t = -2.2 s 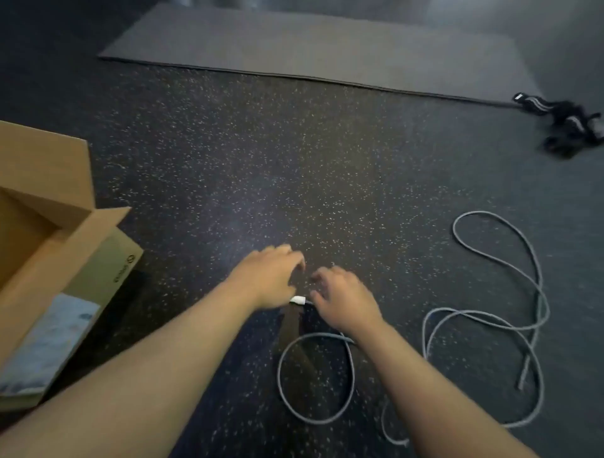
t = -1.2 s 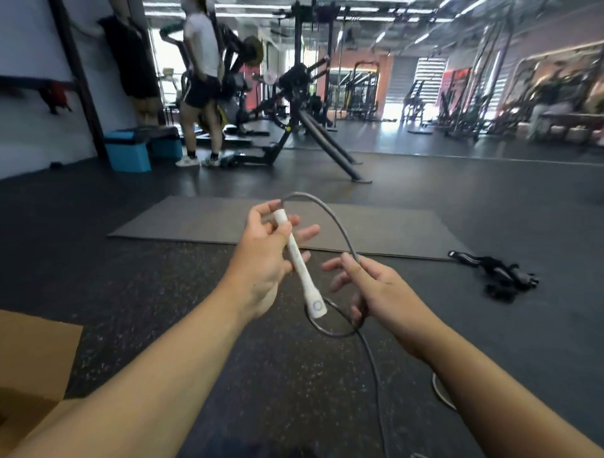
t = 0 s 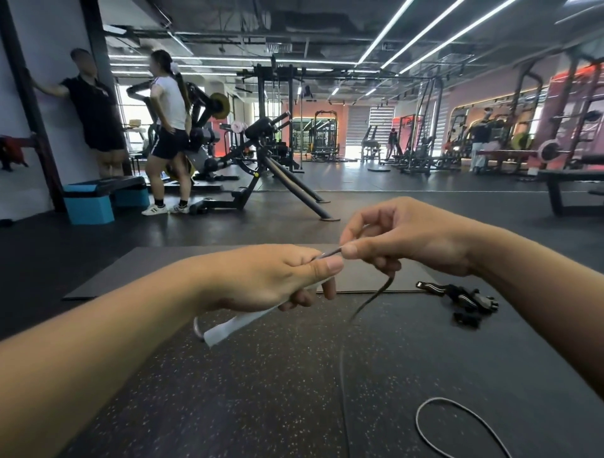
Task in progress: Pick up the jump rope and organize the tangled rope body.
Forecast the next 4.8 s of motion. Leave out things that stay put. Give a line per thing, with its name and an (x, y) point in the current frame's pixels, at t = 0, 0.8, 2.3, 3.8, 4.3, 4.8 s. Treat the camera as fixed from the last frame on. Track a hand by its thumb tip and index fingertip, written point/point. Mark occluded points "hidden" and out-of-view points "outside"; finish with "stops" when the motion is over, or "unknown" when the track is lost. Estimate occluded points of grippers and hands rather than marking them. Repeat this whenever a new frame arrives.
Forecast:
gray jump rope with white handle: (293, 297) (287, 238) (306, 214) (310, 221) (328, 252) (271, 228)
left hand: (346, 256)/(336, 296) (236, 226)/(244, 227) (214, 172)/(245, 188) (257, 198)/(266, 198) (328, 235)/(304, 258) (231, 191)/(209, 226)
right hand: (346, 256)/(345, 253) (323, 233)/(313, 263) (312, 245)/(306, 233) (316, 238)/(312, 222) (337, 228)/(350, 242) (403, 245)/(446, 262)

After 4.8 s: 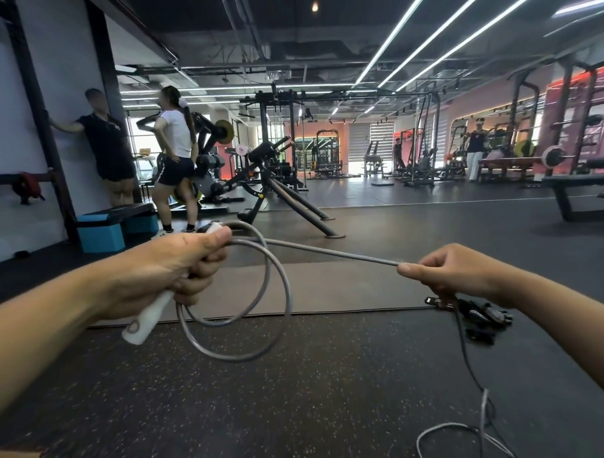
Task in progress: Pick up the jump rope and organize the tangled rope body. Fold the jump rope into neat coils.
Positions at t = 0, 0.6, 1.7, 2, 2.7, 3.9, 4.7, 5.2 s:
gray jump rope with white handle: (267, 260) (288, 248) (345, 298) (345, 297) (287, 310) (306, 201) (330, 275) (345, 292)
left hand: (228, 228)/(209, 262) (234, 212)/(273, 209) (309, 224)/(320, 207) (291, 235)/(294, 238) (297, 295)/(263, 311) (273, 210)/(304, 207) (309, 229)/(321, 206) (318, 240)/(337, 201)
right hand: (397, 270)/(441, 284) (291, 250)/(277, 263) (326, 259)/(322, 252) (322, 262)/(330, 271) (376, 272)/(411, 273) (301, 217)/(292, 223) (304, 233)/(313, 234) (315, 257)/(331, 257)

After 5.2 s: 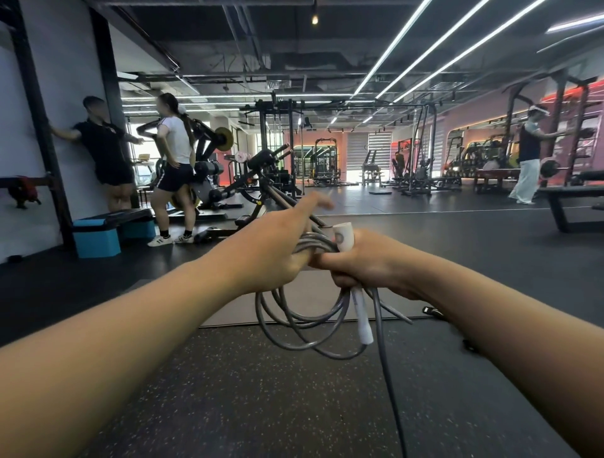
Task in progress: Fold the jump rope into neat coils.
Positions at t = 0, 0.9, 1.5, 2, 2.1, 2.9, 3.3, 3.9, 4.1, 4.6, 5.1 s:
gray jump rope with white handle: (342, 302) (331, 316) (303, 296) (303, 291) (310, 290) (293, 279) (286, 256) (212, 202) (218, 204) (265, 188) (280, 199)
left hand: (315, 250)/(335, 211) (292, 258)/(301, 240) (268, 268)/(271, 280) (276, 256)/(271, 267) (278, 254)/(274, 263) (259, 244)/(257, 255) (247, 234)/(246, 250) (168, 230)/(189, 224) (184, 242)/(201, 235) (269, 207)/(287, 211) (290, 233)/(291, 242)
right hand: (312, 266)/(328, 266) (304, 283)/(323, 285) (380, 304)/(360, 298) (361, 286)/(335, 239) (347, 284)/(321, 264) (334, 259)/(337, 275) (339, 251)/(339, 265) (376, 255)/(395, 272) (376, 233)/(366, 243) (274, 230)/(272, 230) (300, 227)/(297, 242)

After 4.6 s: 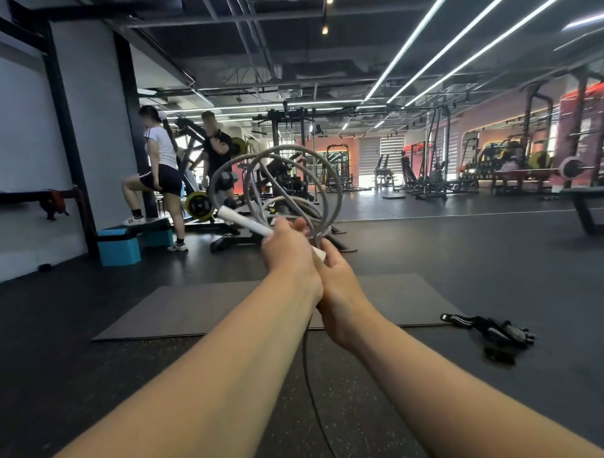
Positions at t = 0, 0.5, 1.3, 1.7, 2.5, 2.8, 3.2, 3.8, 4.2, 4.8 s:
gray jump rope with white handle: (283, 200) (298, 210) (322, 312) (332, 329) (358, 343) (358, 348) (328, 304) (315, 237) (310, 231) (340, 303)
left hand: (287, 218)/(304, 222) (307, 242)/(308, 251) (328, 255)/(331, 249) (336, 270)/(337, 253) (354, 256)/(345, 259) (339, 254)/(330, 265) (288, 232)/(287, 244) (242, 242)/(248, 247) (257, 274)/(257, 277) (300, 247)/(297, 175)
right hand: (292, 240)/(290, 239) (317, 237)/(315, 251) (326, 260)/(337, 268) (324, 260)/(331, 245) (328, 216)/(316, 274) (322, 220)/(316, 284) (349, 284)/(354, 305) (320, 297)/(320, 289) (313, 251)/(304, 253) (320, 238)/(327, 259)

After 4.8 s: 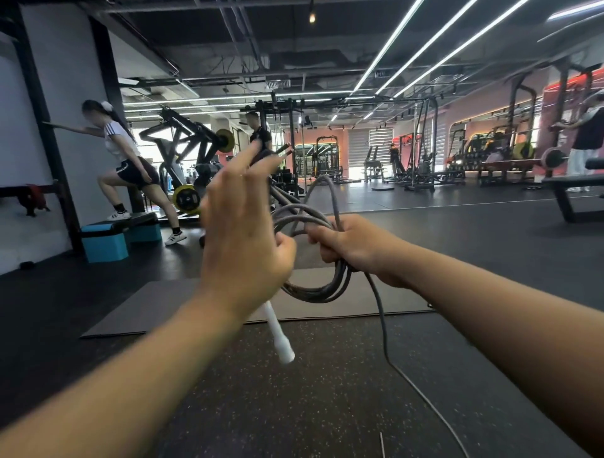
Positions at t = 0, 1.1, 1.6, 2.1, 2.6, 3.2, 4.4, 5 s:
gray jump rope with white handle: (326, 288) (302, 307) (291, 274) (284, 202) (299, 195) (268, 136) (288, 184) (315, 297)
left hand: (285, 234)/(281, 161) (325, 228)/(305, 270) (258, 192)/(232, 230) (201, 122)/(218, 164) (236, 100)/(244, 145) (163, 83)/(200, 115) (248, 222)/(199, 190) (293, 257)/(296, 246)
right hand: (306, 225)/(313, 246) (307, 273)/(307, 251) (369, 242)/(403, 263) (372, 270)/(361, 281) (343, 230)/(329, 235) (322, 258)/(315, 240) (293, 195)/(295, 219) (292, 268)/(304, 271)

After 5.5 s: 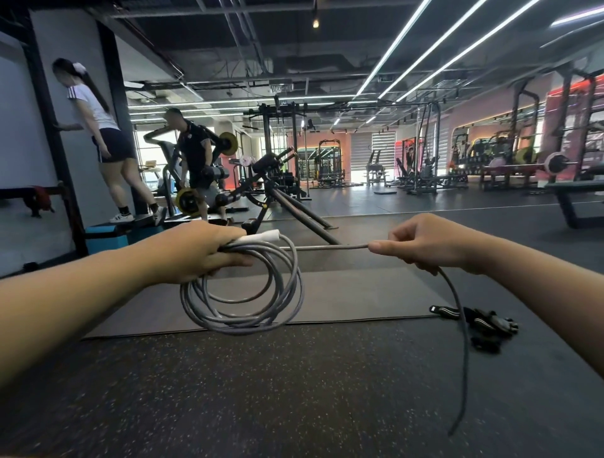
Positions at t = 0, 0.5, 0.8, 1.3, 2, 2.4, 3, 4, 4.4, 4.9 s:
gray jump rope with white handle: (278, 279) (295, 208) (301, 191) (305, 188) (315, 209) (328, 275) (325, 294) (269, 267) (298, 220) (285, 190)
left hand: (251, 261)/(235, 260) (262, 187)/(266, 207) (266, 179)/(289, 195) (282, 191)/(305, 209) (314, 228)/(322, 281) (309, 231)/(386, 174) (295, 229)/(305, 224) (234, 249)/(222, 256) (260, 237)/(259, 242) (281, 233)/(294, 231)
right hand: (372, 247)/(410, 259) (350, 289)/(330, 255) (289, 281)/(288, 243) (296, 231)/(301, 219) (322, 203)/(322, 223) (309, 233)/(314, 247) (315, 259)/(322, 263) (364, 232)/(374, 258) (338, 229)/(312, 255) (285, 210)/(285, 230)

